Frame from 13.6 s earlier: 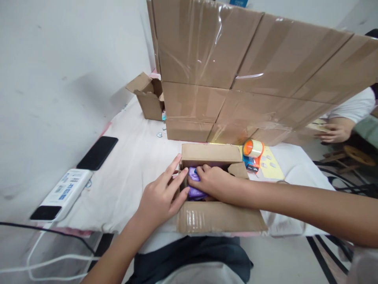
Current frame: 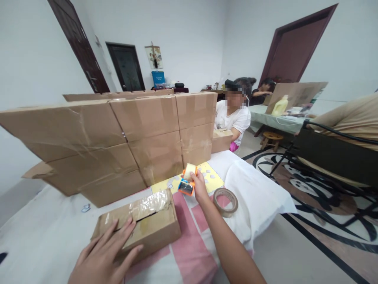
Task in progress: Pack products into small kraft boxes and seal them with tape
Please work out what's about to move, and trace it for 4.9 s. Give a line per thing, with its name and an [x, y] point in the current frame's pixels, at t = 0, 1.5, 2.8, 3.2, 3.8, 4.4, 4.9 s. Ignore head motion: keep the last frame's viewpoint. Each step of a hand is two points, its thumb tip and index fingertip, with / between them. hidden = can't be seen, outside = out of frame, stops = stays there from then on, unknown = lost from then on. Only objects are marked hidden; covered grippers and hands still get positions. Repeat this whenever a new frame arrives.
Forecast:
small kraft box: [139, 227] [130, 231] stops
left hand: [131, 250]/[132, 225] [185, 198]/[192, 188] [189, 194]/[189, 194] [190, 197]/[191, 195] [189, 195]/[189, 196] stops

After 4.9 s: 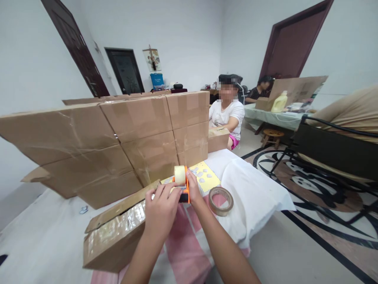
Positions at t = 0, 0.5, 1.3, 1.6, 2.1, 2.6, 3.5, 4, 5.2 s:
left hand: [180, 191]/[180, 193] [179, 191]/[181, 192] [180, 191]/[182, 192] [177, 193]/[181, 195] [178, 193]/[175, 193] [179, 195]/[182, 193] [176, 202]/[177, 197] [178, 203]/[177, 200] [177, 207]/[170, 215]

